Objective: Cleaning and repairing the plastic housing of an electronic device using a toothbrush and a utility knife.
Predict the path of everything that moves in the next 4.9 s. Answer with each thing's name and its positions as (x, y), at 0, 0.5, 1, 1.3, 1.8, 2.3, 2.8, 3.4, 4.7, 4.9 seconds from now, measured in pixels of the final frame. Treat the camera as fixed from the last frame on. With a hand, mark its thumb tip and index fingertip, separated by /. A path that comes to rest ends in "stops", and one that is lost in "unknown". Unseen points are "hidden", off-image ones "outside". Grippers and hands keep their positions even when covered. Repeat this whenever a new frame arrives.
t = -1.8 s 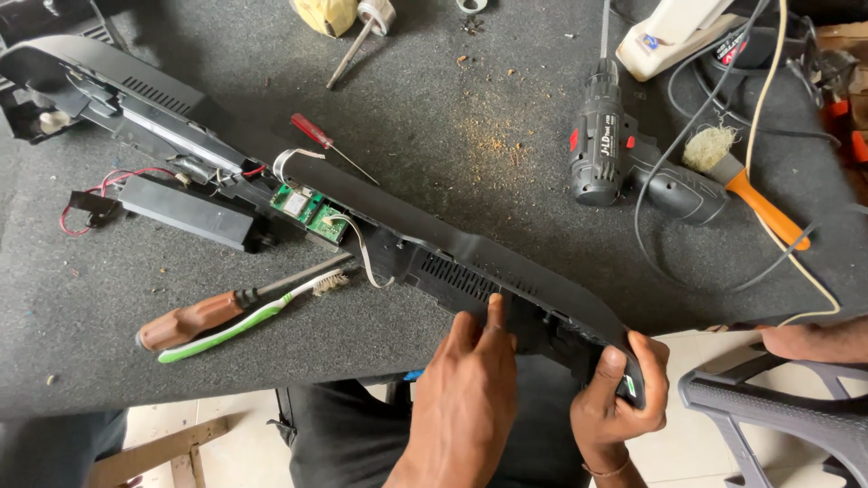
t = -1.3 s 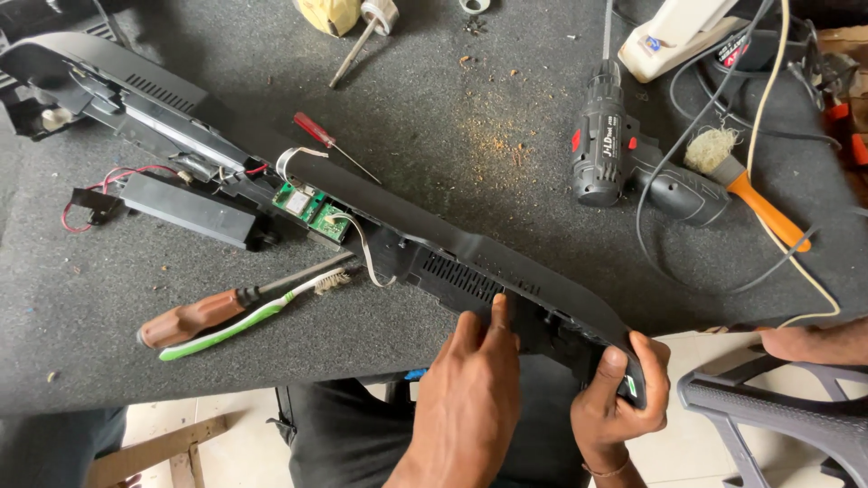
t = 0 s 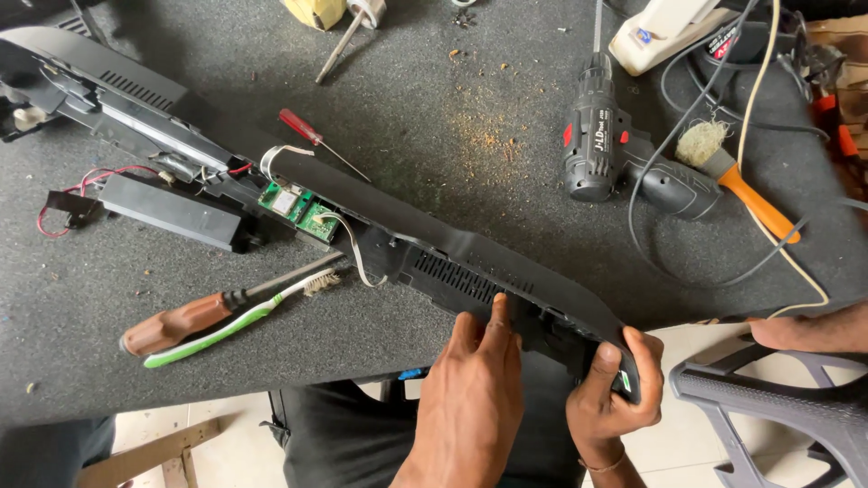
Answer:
left hand: (515, 343)/(501, 295) (535, 354)/(519, 303) (508, 336)/(493, 286) (512, 352)/(505, 294) (505, 356)/(503, 294) (517, 344)/(503, 292) (514, 344)/(497, 288) (522, 355)/(517, 299) (526, 457)/(521, 448) (510, 453)/(508, 424)
right hand: (614, 347)/(628, 332) (614, 350)/(629, 334) (613, 348)/(628, 332) (615, 347)/(628, 331) (615, 348)/(630, 332) (615, 347)/(628, 331) (614, 347)/(628, 331) (617, 349)/(628, 333) (599, 357)/(633, 325) (604, 379)/(630, 326)

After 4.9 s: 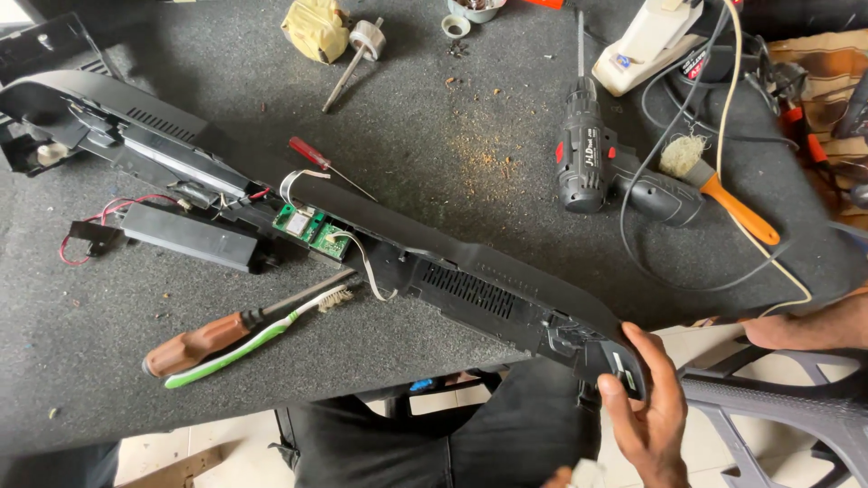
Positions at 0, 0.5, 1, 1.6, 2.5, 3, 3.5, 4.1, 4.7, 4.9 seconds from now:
red utility knife: (586, 474) (445, 401) (426, 343) (439, 342) (448, 340) (444, 339) (448, 316) (444, 312) (450, 307) (458, 298)
left hand: (523, 460)/(520, 431) (483, 414)/(507, 361) (473, 364)/(499, 330) (486, 366)/(506, 335) (497, 370)/(515, 336) (492, 364)/(514, 328) (491, 354)/(519, 324) (481, 346)/(518, 321) (502, 350)/(522, 322) (496, 337)/(528, 316)
right hand: (610, 381)/(631, 329) (645, 368)/(658, 343) (621, 349)/(607, 310) (620, 346)/(605, 310) (621, 338)/(604, 305) (622, 332)/(605, 300) (623, 329)/(604, 296) (623, 321)/(602, 292) stops

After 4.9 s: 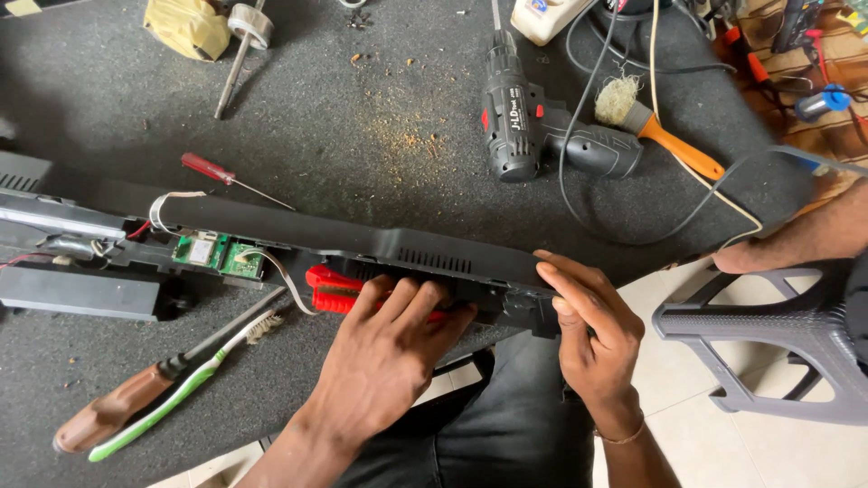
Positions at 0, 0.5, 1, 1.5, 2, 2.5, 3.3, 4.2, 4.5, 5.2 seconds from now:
red utility knife: (396, 301) (393, 334) (386, 312) (430, 439) (488, 422) (484, 433) (486, 439) (414, 347) (419, 312) (413, 294)
left hand: (443, 335)/(473, 306) (440, 314)/(447, 296) (443, 311)/(475, 279) (424, 384)/(447, 343) (451, 410)/(486, 367) (447, 407)/(492, 399) (463, 415)/(484, 369) (431, 355)/(423, 292) (442, 315)/(432, 305) (450, 309)/(445, 282)
right hand: (565, 294)/(543, 266) (563, 295)/(543, 265) (563, 295)/(542, 265) (600, 407)/(600, 378) (474, 442)/(488, 429) (465, 440)/(499, 421) (479, 437)/(482, 430) (503, 441)/(485, 421) (626, 371)/(624, 353) (579, 303)/(567, 271)

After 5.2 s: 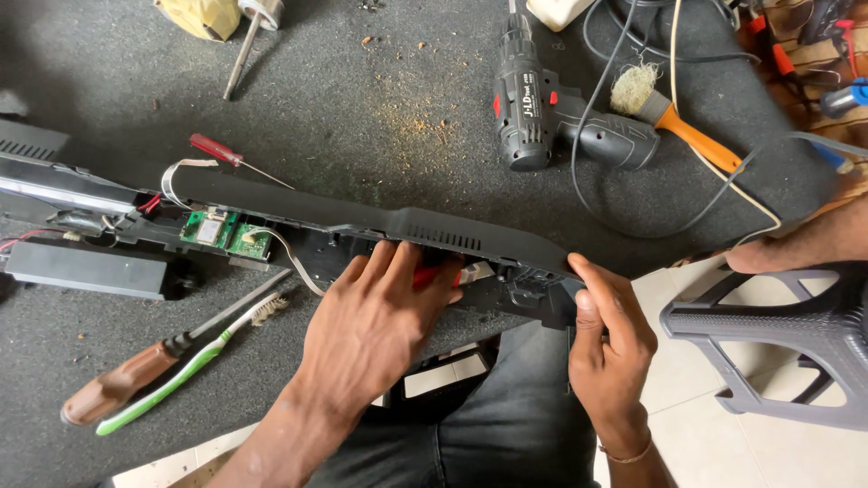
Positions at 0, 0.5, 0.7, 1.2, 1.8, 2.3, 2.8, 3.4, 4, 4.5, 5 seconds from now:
red utility knife: (420, 281) (420, 283) (420, 286) (399, 305) (409, 299) (410, 287) (413, 286) (417, 287) (422, 278) stops
left hand: (457, 297)/(453, 269) (457, 297)/(440, 277) (449, 301)/(456, 266) (443, 333)/(471, 295) (445, 334)/(482, 293) (437, 326)/(490, 282) (446, 325)/(488, 283) (452, 325)/(490, 282) (452, 314)/(491, 272) stops
right hand: (589, 295)/(577, 262) (589, 295)/(577, 262) (588, 295)/(576, 263) (587, 295)/(576, 263) (588, 293)/(575, 263) (589, 290)/(575, 260) (590, 287)/(574, 258) (588, 284)/(573, 254) stops

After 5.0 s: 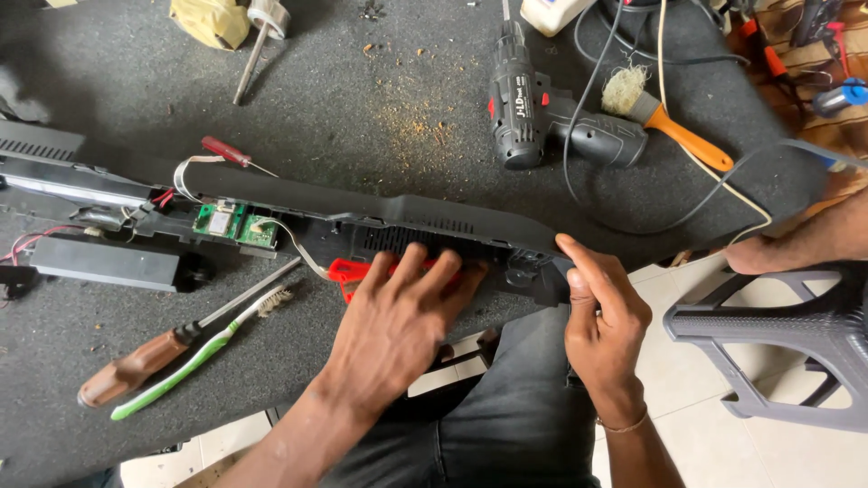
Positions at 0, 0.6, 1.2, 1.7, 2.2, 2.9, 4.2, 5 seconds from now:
red utility knife: (416, 274) (421, 284) (425, 268) (428, 291) (423, 295) (390, 288) (401, 300) (425, 289)
left hand: (447, 309)/(484, 266) (447, 310)/(484, 264) (456, 299)/(487, 259) (467, 305)/(484, 257) (460, 305)/(477, 262) (430, 304)/(458, 255) (431, 310)/(464, 254) (466, 294)/(478, 245)

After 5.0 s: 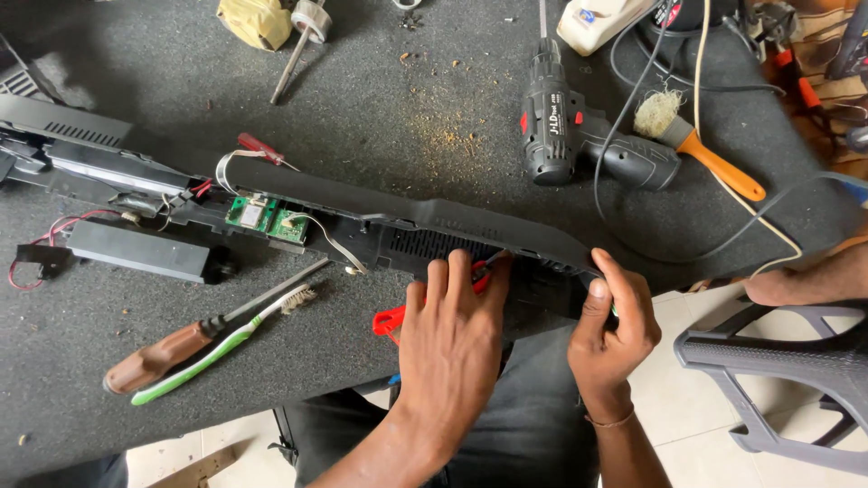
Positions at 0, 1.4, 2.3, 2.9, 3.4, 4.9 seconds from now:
red utility knife: (445, 294) (428, 303) (417, 284) (414, 282) (401, 279) (381, 291)
left hand: (486, 303)/(501, 254) (457, 303)/(465, 243) (432, 295)/(425, 239) (429, 290)/(421, 239) (413, 286)/(410, 245) (424, 282)/(423, 242)

